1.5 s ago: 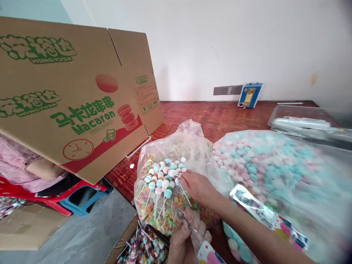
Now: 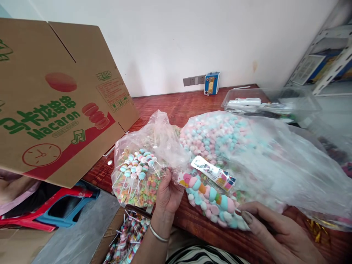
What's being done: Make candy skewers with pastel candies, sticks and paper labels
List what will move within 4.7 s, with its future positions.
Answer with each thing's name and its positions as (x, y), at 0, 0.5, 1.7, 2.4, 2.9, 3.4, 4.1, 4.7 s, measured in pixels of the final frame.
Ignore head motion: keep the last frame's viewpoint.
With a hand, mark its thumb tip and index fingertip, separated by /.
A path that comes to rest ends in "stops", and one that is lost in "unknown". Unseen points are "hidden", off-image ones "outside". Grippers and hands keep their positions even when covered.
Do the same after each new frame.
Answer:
pastel candy skewer: (211, 194) (210, 197) (213, 198) (213, 196) (208, 193) (204, 183) (208, 183) (208, 178)
clear wrapper sleeve with colorful printed label: (181, 178) (187, 178) (198, 179) (199, 181) (199, 183) (203, 181) (210, 186) (209, 179)
left hand: (170, 169)/(169, 170) (183, 164)/(184, 166) (193, 163)/(198, 165) (193, 164)/(198, 168) (192, 163)/(198, 165) (199, 166)/(203, 172) (215, 177)/(216, 174) (224, 185)/(232, 183)
right hand: (244, 216)/(236, 216) (238, 230)/(233, 219) (229, 208)/(229, 224) (230, 220)/(225, 216) (225, 208)/(222, 224) (219, 207)/(216, 205) (225, 205)/(219, 212) (227, 197)/(221, 191)

